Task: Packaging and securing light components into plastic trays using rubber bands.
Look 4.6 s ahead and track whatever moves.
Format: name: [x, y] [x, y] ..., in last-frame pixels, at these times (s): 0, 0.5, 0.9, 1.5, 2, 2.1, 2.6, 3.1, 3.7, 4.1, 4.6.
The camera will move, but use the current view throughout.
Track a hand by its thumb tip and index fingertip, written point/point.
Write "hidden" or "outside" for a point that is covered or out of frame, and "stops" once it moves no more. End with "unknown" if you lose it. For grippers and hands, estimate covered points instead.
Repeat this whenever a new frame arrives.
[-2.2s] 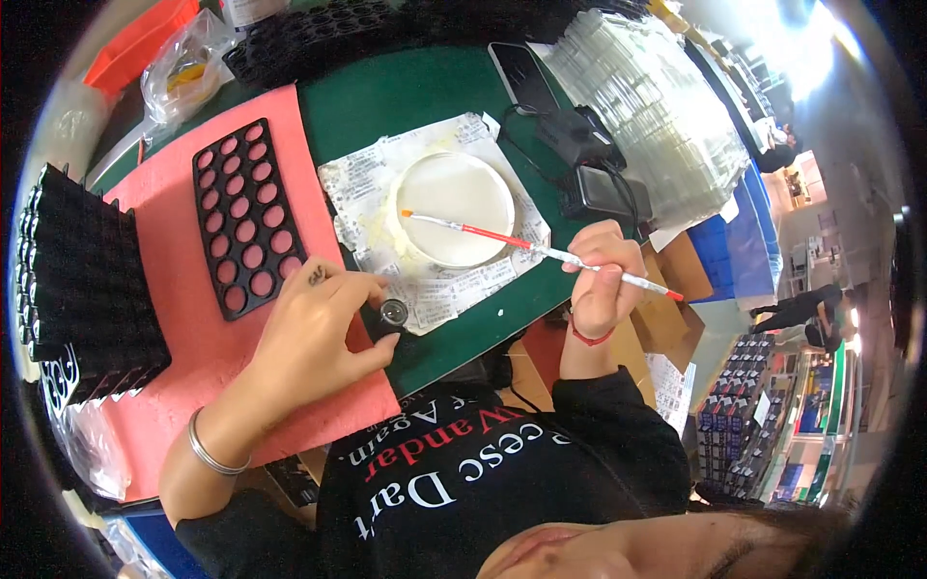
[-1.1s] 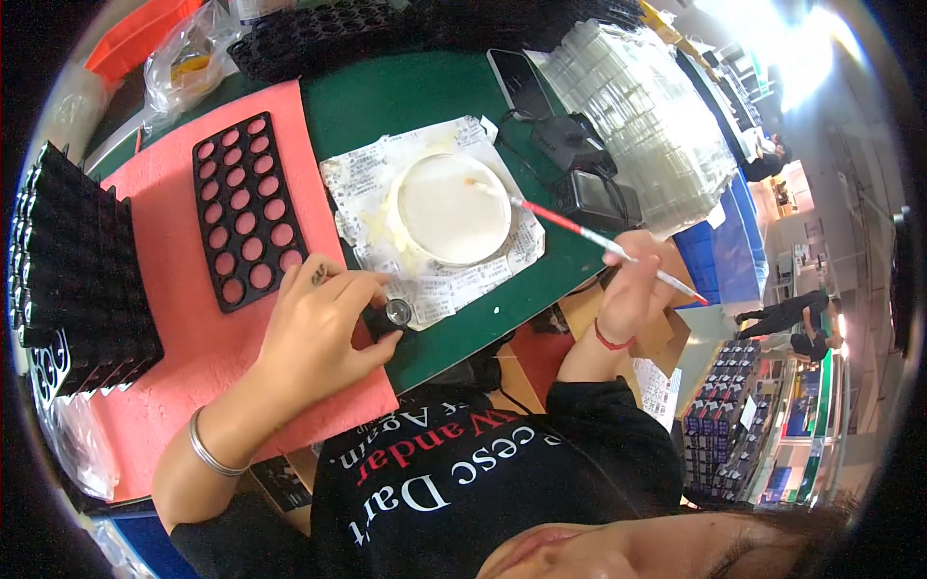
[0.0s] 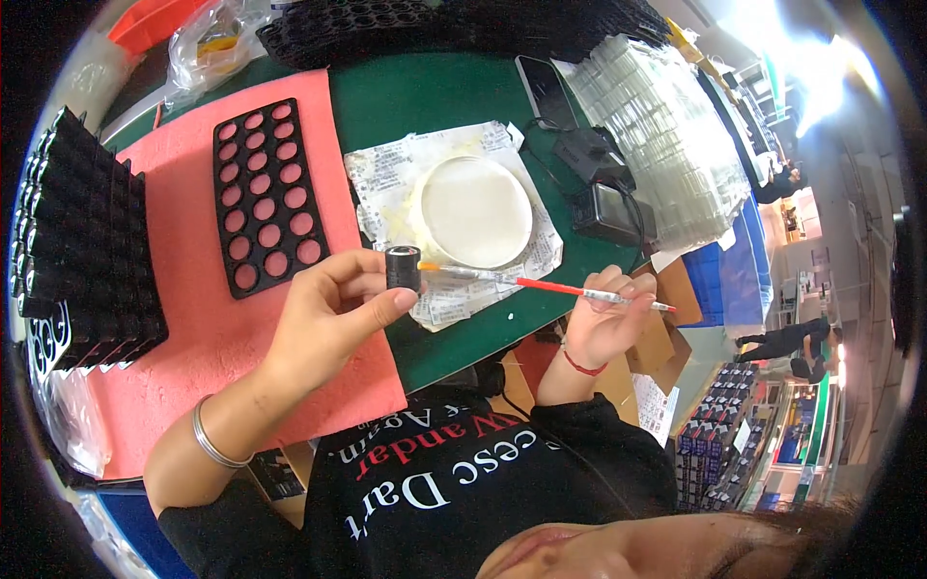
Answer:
red and white paintbrush: [550, 285] [551, 277] [552, 286] [545, 286] [558, 243] [557, 234] [548, 237] [551, 242] [557, 251] [556, 262] [556, 274]
black plastic tray with round holes: [268, 197] [268, 197] [268, 197] [268, 197] [268, 197] [268, 197] [268, 197] [268, 197] [265, 192] [248, 229] [264, 176]
left hand: [407, 295]/[402, 270] [403, 293]/[411, 270] [402, 289]/[415, 271] [403, 289]/[411, 273] [403, 311]/[394, 273] [381, 315]/[369, 265] unknown
right hand: [655, 298]/[626, 299] [643, 289]/[617, 288] [648, 303]/[631, 297] [625, 305]/[621, 292] [609, 286]/[602, 268] [607, 289]/[600, 265] [597, 280]/[591, 260] [598, 285]/[592, 265] [587, 295]/[581, 276] [588, 309]/[580, 290] [594, 325]/[582, 304]

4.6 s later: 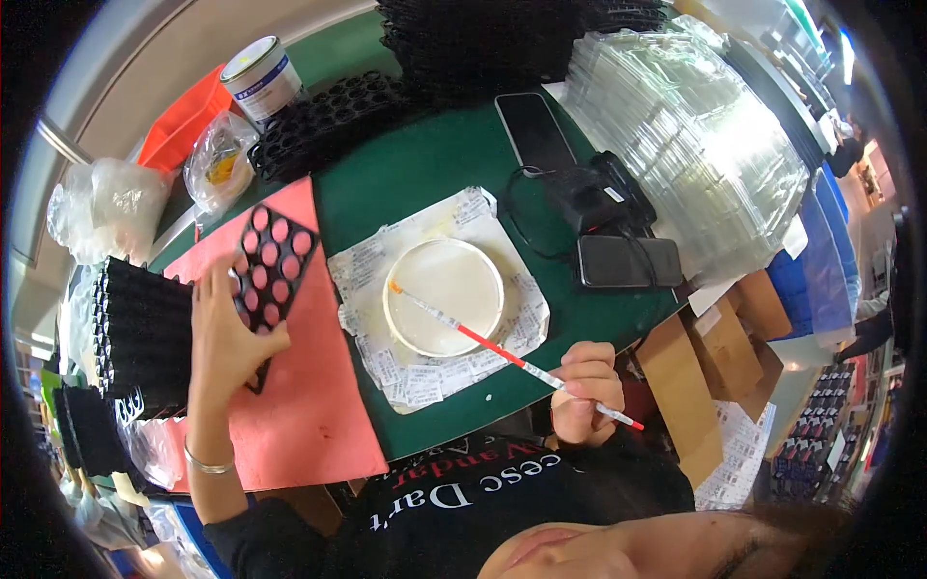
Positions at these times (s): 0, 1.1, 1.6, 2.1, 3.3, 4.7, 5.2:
red and white paintbrush: [517, 360] [518, 314] [480, 344] stops
plastic-wrapped bundle of black trays: hidden hidden hidden hidden hidden [610, 401] [647, 440]
left hand: [275, 324]/[240, 257] [380, 444]/[346, 382] [354, 442]/[342, 407] [346, 435]/[339, 409] [390, 447]/[332, 410] [351, 438]/[349, 413] [353, 438]/[354, 415]
right hand: [574, 409]/[568, 382] [538, 356]/[531, 343] [528, 413]/[569, 391] [600, 444]/[589, 433] [624, 368]/[619, 367] [607, 428]/[622, 390] [656, 465]/[692, 420]

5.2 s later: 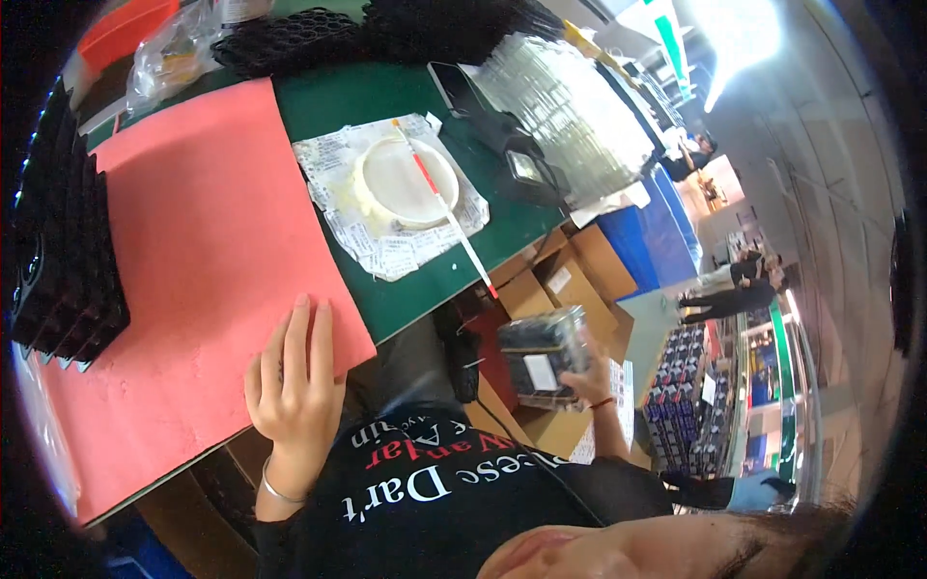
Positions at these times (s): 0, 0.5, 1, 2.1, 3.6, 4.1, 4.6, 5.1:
plastic-wrapped bundle of black trays: [546, 358] [701, 237] [231, 161] [194, 82] [180, 116] [154, 125] [181, 115] [188, 107]
yellow rubber band: [543, 320] [715, 160] outside [207, 13] [252, 26] [266, 50] [278, 67] [286, 80]
left hand: [306, 349]/[315, 308] [322, 350]/[322, 309] [334, 351]/[326, 318] [216, 318]/[213, 194] [176, 221]/[157, 122] [148, 244]/[123, 156] [142, 148]/[142, 82] [97, 156]/[130, 75]
right hand: [562, 376]/[581, 332] [755, 321]/[807, 231] [157, 117]/outside [343, 132]/[390, 111] [328, 81]/[354, 87] [267, 59]/[283, 57] [285, 142]/[280, 137] [292, 84]/[297, 82]

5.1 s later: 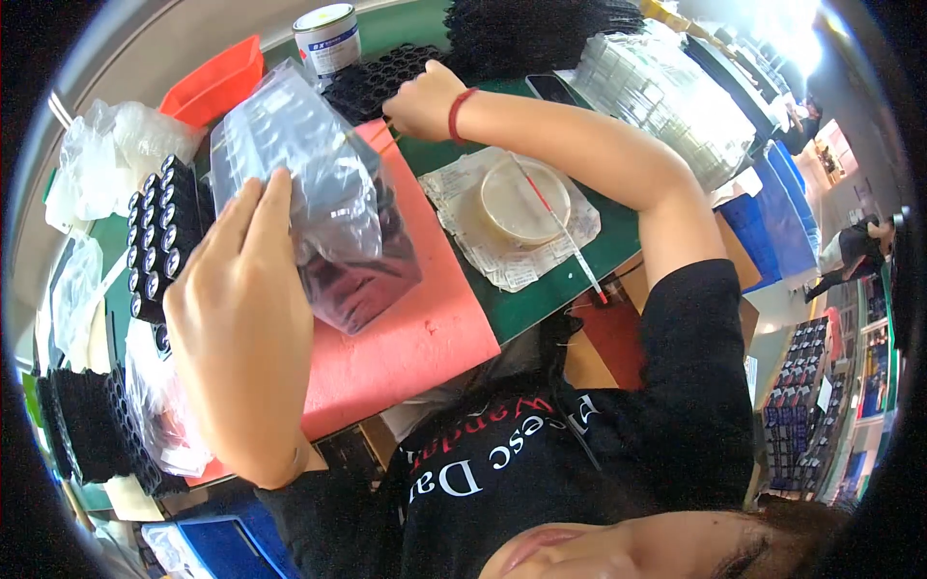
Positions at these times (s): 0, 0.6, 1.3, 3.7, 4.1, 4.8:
plastic-wrapped bundle of black trays: [319, 203] [328, 195] [334, 252] [269, 270] stops
yellow rubber band: [390, 124] [493, 75] [443, 79] [73, 345] [159, 449] [159, 449]
left hand: [257, 248]/[261, 190] [309, 290]/[296, 230] [221, 162]/[201, 160] outside outside outside
right hand: [396, 125]/[400, 122] [465, 54]/[463, 55] [429, 72]/[436, 73] unknown

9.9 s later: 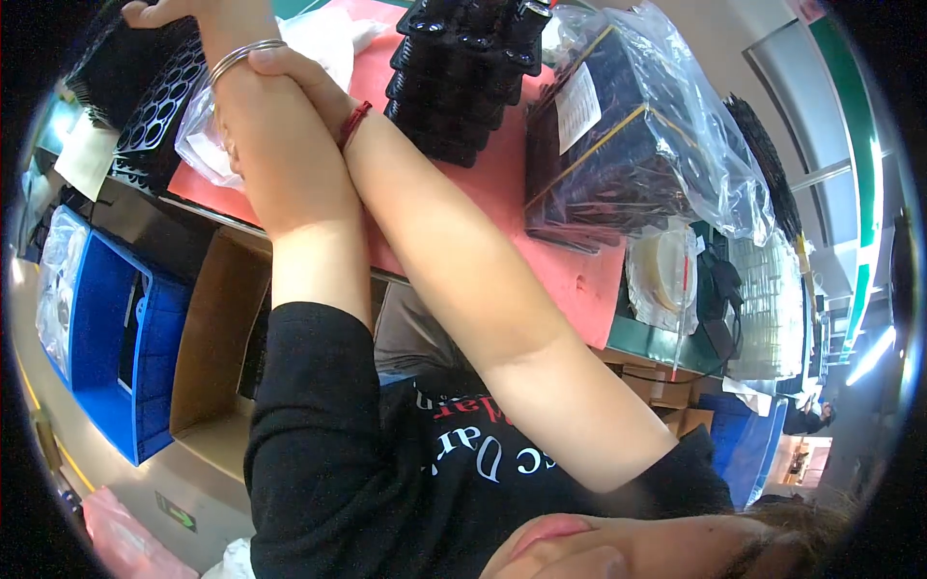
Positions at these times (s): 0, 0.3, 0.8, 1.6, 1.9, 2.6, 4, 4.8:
right hand: [244, 68]/[219, 121] [283, 52]/[248, 118] [286, 49]/[256, 79] [291, 56]/[266, 65] [274, 64]/[252, 71] [280, 70]/[260, 72] [274, 79]/[247, 82] [280, 78]/[261, 76]

